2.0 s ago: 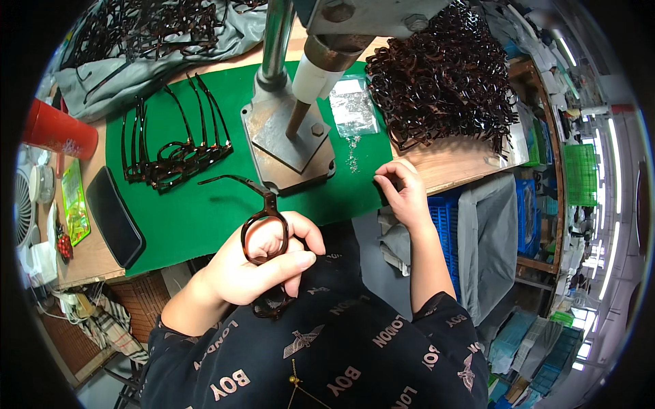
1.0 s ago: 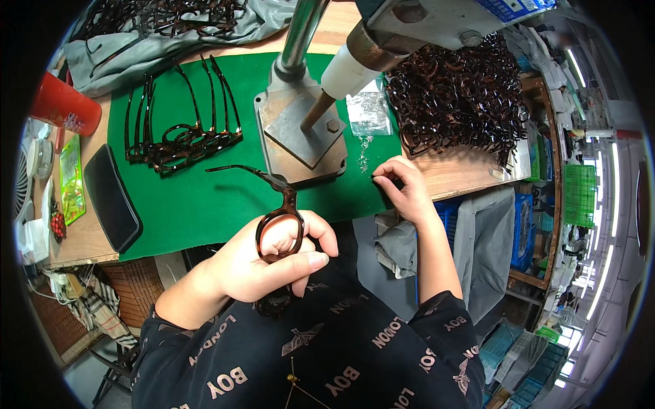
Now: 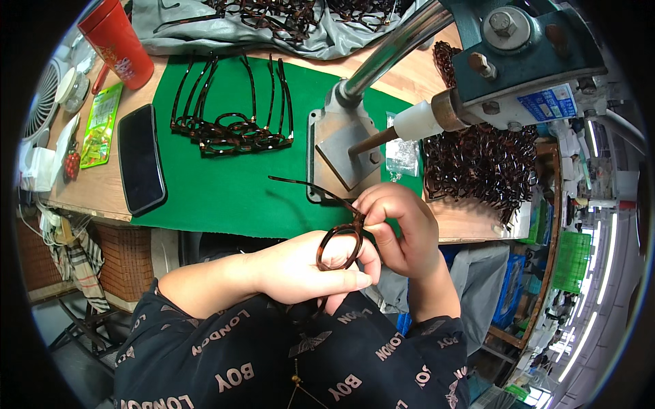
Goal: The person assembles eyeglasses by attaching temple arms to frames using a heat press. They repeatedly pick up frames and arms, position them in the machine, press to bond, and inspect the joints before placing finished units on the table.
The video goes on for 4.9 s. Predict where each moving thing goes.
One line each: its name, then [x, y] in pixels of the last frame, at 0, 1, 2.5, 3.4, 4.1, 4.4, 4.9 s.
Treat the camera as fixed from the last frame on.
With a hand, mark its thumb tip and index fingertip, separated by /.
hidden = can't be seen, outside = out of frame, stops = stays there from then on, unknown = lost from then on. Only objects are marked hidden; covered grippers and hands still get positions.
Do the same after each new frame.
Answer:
tortoiseshell eyeglass frame: [338, 254] [341, 246] [424, 174] [344, 206] [305, 161] [295, 149] [270, 145]
metal press lever: [624, 125] [624, 125] hidden [624, 148] stops
left hand: [369, 282]/[369, 282] [376, 277]/[377, 280] [461, 155]/[462, 202] [344, 232]/[320, 228] [316, 178]/[291, 184] [307, 165]/[281, 167] [271, 156]/[269, 120]
right hand: [361, 224]/[370, 217] [371, 210]/[373, 204] unknown

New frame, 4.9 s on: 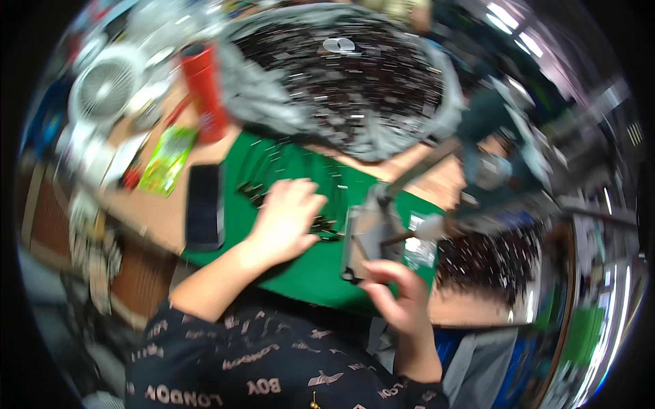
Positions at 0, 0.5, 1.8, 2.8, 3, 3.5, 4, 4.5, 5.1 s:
stack of assembled eyeglasses: [287, 202] [328, 330] hidden hidden hidden hidden hidden hidden hidden
round tortoiseshell eyeglass frame: hidden hidden [311, 101] [358, 238] [356, 249] [340, 228] [338, 221] [362, 238] [365, 237]
left hand: [312, 234]/[315, 205] [306, 325]/[330, 282] [323, 115]/[311, 86] [338, 299]/[337, 227] [347, 304]/[355, 258] [332, 272]/[334, 232] [340, 285]/[327, 212] [357, 305]/[361, 232] [360, 298]/[361, 228]
right hand: [366, 284]/[365, 261] [370, 371]/[337, 308] [459, 281]/[464, 269] [337, 278]/[328, 276] [350, 288]/[337, 281] [406, 289]/[409, 286] stops

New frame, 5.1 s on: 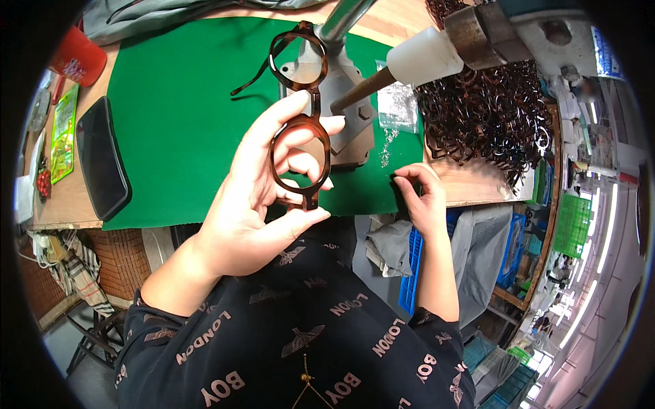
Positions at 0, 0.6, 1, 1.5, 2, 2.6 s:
round tortoiseshell eyeglass frame: [307, 107] [326, 113] [330, 107] [333, 100] [337, 94] [369, 12]
left hand: [321, 216]/[298, 93] [329, 222]/[319, 105] [321, 210]/[326, 101] [332, 215]/[331, 88] [340, 213]/[337, 85] [415, 143]/[365, 4]
right hand: [398, 178]/[400, 174] [379, 191]/[381, 186] [337, 206]/[346, 200] [346, 204]/[352, 196] [355, 199]/[359, 188] [451, 137]/[452, 119]

